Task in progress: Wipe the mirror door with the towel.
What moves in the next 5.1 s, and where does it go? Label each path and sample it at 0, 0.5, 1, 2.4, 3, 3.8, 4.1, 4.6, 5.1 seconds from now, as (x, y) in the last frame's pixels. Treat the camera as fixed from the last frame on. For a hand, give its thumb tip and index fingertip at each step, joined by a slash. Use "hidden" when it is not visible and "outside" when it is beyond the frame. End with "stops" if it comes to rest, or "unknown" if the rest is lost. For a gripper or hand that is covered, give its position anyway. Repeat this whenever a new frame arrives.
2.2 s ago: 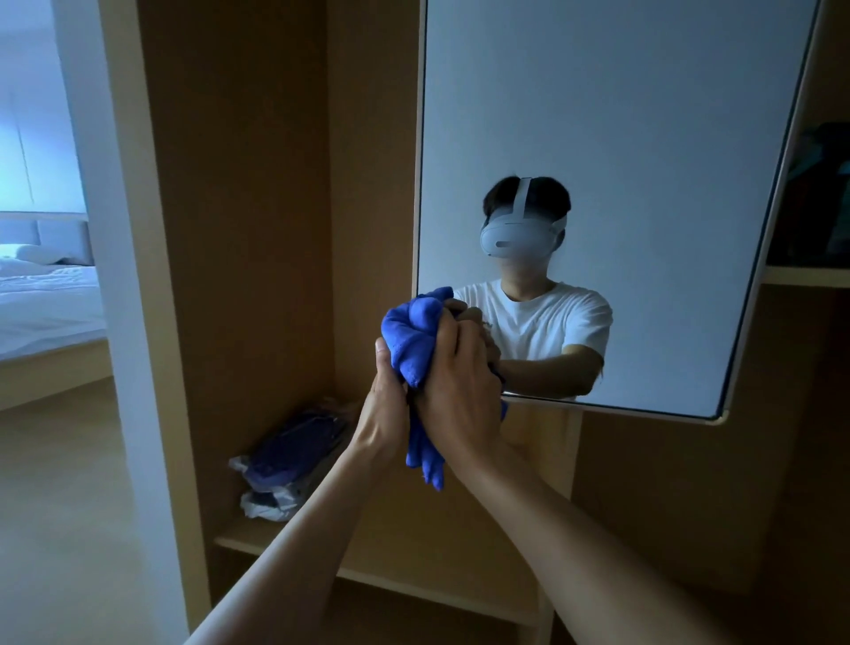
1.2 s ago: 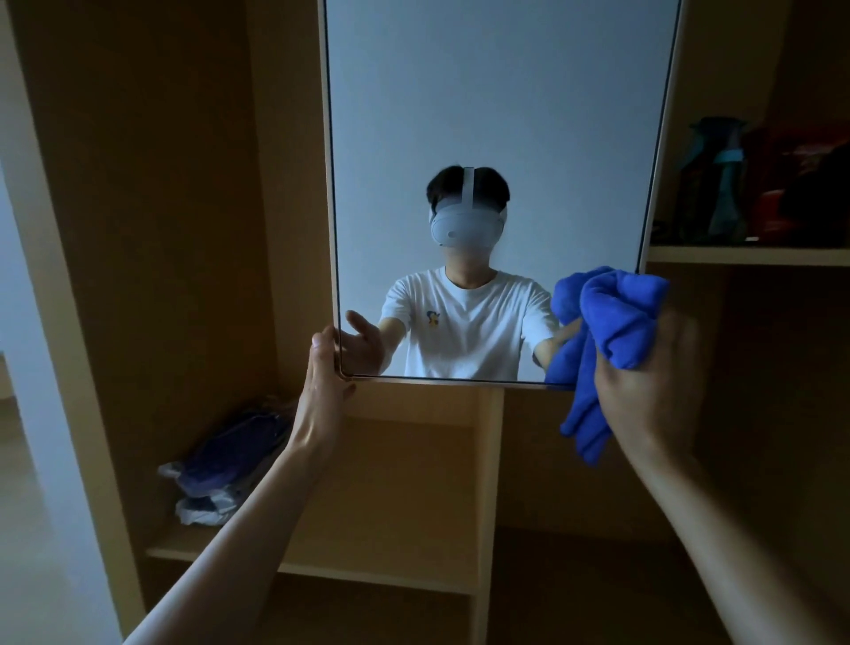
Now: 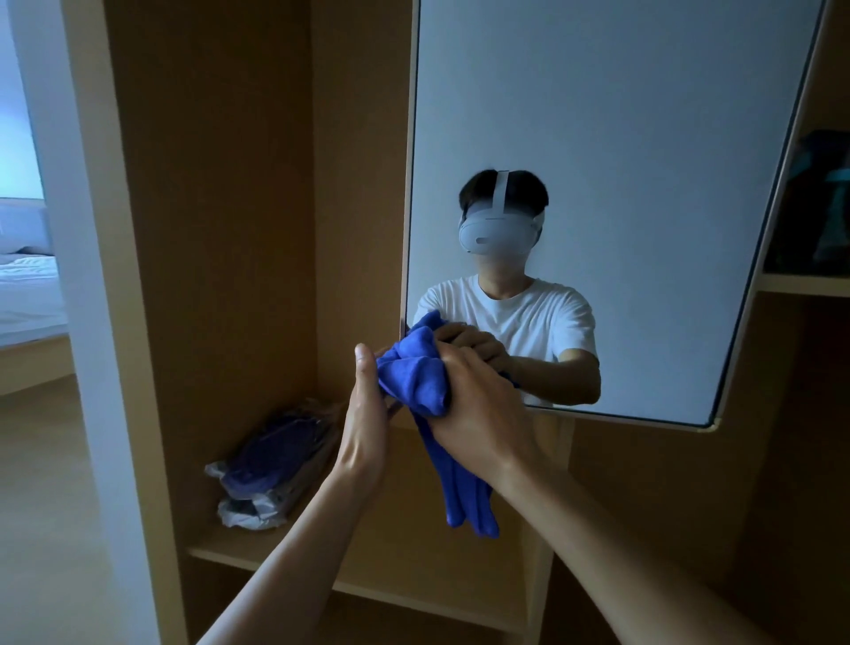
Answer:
blue towel: (425, 388) (474, 260) outside outside outside outside outside outside outside
left hand: (363, 342)/(415, 348) (405, 191)/(427, 220) outside outside outside outside outside outside outside
right hand: (425, 388)/(421, 354) (457, 266)/(459, 223) outside outside outside outside outside outside outside

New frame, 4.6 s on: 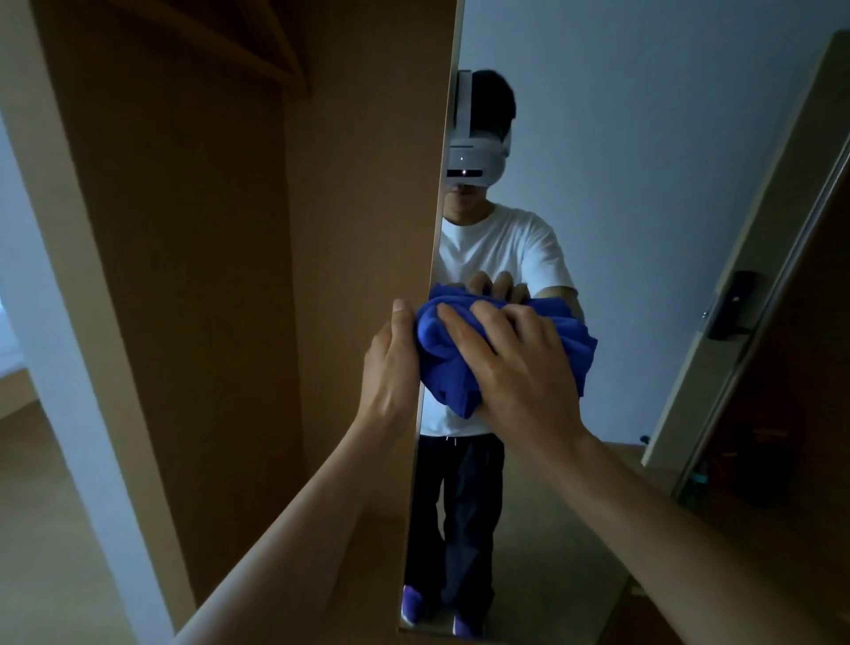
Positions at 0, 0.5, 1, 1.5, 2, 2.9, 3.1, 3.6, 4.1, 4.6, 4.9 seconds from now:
blue towel: (465, 356) (452, 453) (448, 528) (443, 606) outside (498, 501) (530, 424) (598, 238) outside outside outside
left hand: (396, 297)/(442, 326) (392, 367)/(432, 378) (389, 454)/(418, 460) (390, 519)/(413, 528) (387, 552)/(404, 566) (437, 436)/(435, 406) (458, 370)/(453, 337) (517, 183)/(460, 117) outside outside outside
right hand: (457, 357)/(455, 302) (437, 456)/(441, 406) (428, 534)/(426, 492) (427, 624)/(415, 578) outside/(408, 629) (495, 523)/(491, 461) (528, 437)/(525, 381) (619, 250)/(604, 180) (684, 11)/outside outside outside

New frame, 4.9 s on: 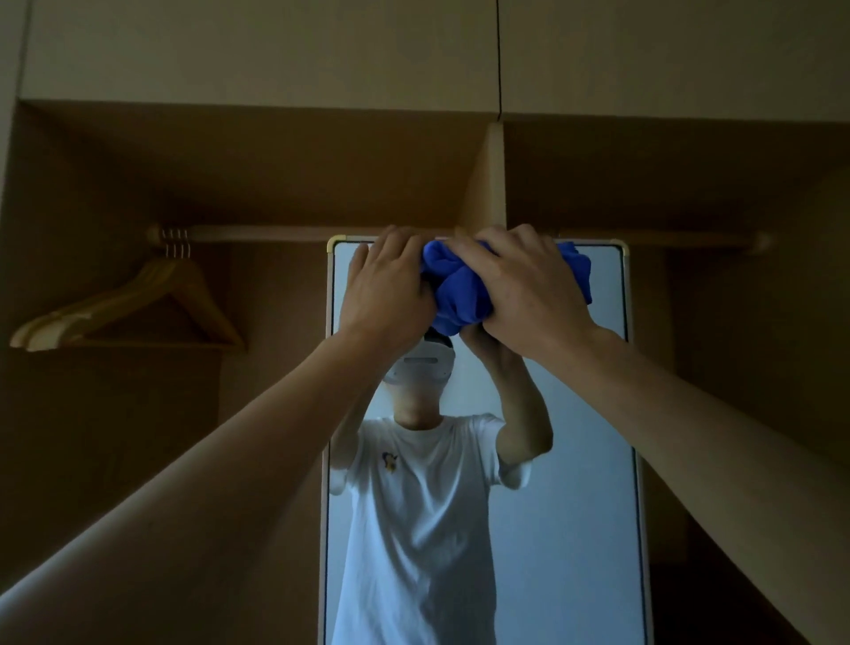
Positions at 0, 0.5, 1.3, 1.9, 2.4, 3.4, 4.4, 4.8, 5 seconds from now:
blue towel: (467, 285) (474, 367) (479, 538) outside outside outside outside outside outside
left hand: (420, 283)/(429, 245) (425, 376)/(432, 320) (415, 555)/(436, 489) outside/(448, 642) outside outside outside outside outside
right hand: (464, 298)/(455, 244) (463, 378)/(459, 330) (461, 540)/(464, 485) outside/(470, 635) outside outside outside outside outside

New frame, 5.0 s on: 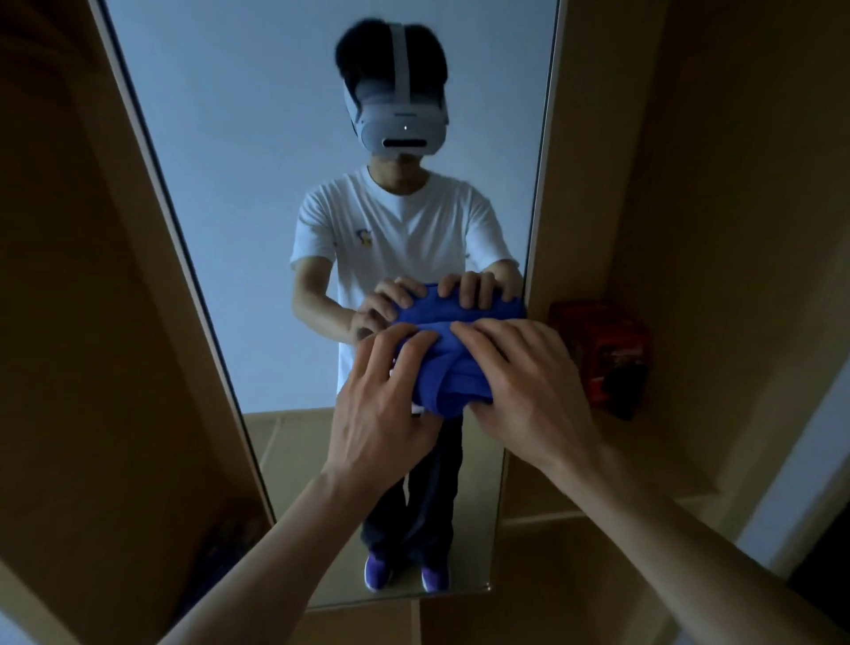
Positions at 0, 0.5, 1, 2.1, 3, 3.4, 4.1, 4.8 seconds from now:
blue towel: (454, 366) (490, 192) outside outside (468, 210) (462, 330) (458, 465) (456, 562)
left hand: (441, 393)/(427, 339) (475, 232)/(461, 128) outside outside (444, 244)/(436, 171) (444, 352)/(431, 297) (440, 498)/(429, 443) (439, 586)/(433, 545)
right hand: (469, 386)/(463, 328) (515, 209)/(503, 132) outside outside (478, 227)/(475, 160) (466, 342)/(466, 288) (478, 482)/(456, 435) (473, 566)/(454, 536)

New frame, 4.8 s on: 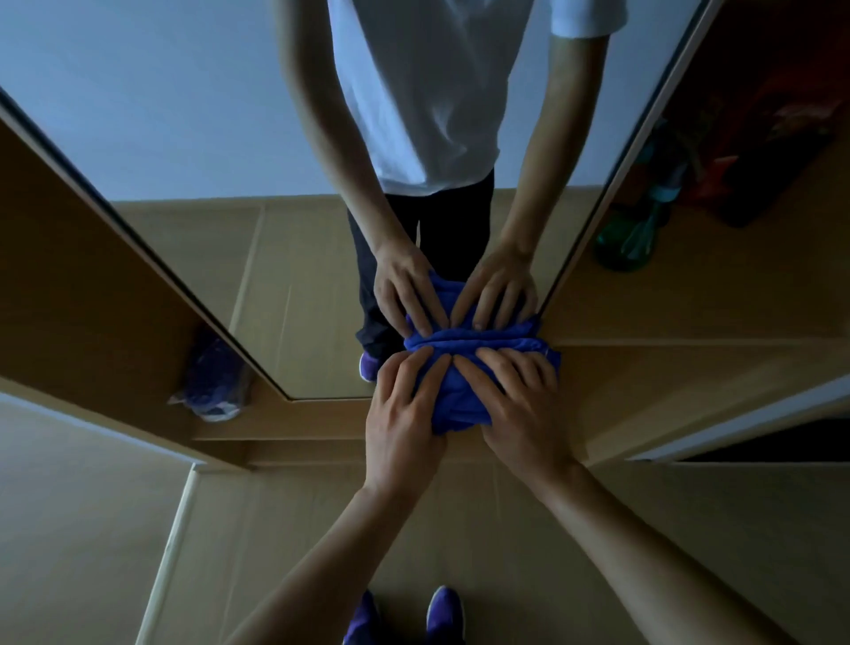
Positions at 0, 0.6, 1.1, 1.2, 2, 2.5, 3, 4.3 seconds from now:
blue towel: (465, 386) (470, 420) (466, 422) (466, 411) outside hidden hidden hidden
left hand: (440, 407)/(437, 364) (437, 433)/(442, 394) (453, 443)/(455, 394) (452, 433)/(454, 384) unknown
right hand: (485, 391)/(466, 357) (470, 435)/(460, 406) (481, 448)/(469, 395) (476, 436)/(468, 383) (451, 103)/outside unknown

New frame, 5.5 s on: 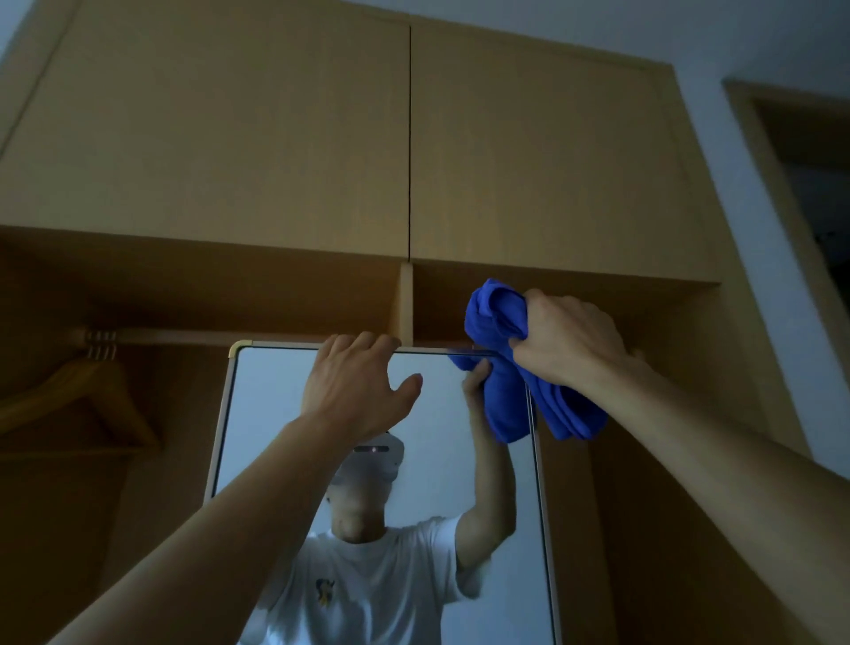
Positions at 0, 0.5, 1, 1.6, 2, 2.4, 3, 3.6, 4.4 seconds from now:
blue towel: (521, 348) (433, 367) (488, 366) (368, 366) (454, 369) (331, 367) (369, 366) (242, 362) (194, 522)
left hand: (420, 371)/(395, 342) (415, 369)/(400, 347) (342, 365)/(331, 338) (320, 375)/(308, 335) (305, 373)/(293, 329) (288, 375)/(264, 332) (267, 407)/(238, 334) (257, 445)/(228, 381) (81, 534)/(181, 527)
right hand: (512, 333)/(528, 321) (424, 337)/(439, 324) (473, 342)/(490, 327) (355, 340)/(371, 322) (442, 345)/(457, 334) (322, 338)/(339, 323) (363, 342)/(375, 333) (241, 358)/(238, 331) (225, 528)/(201, 489)

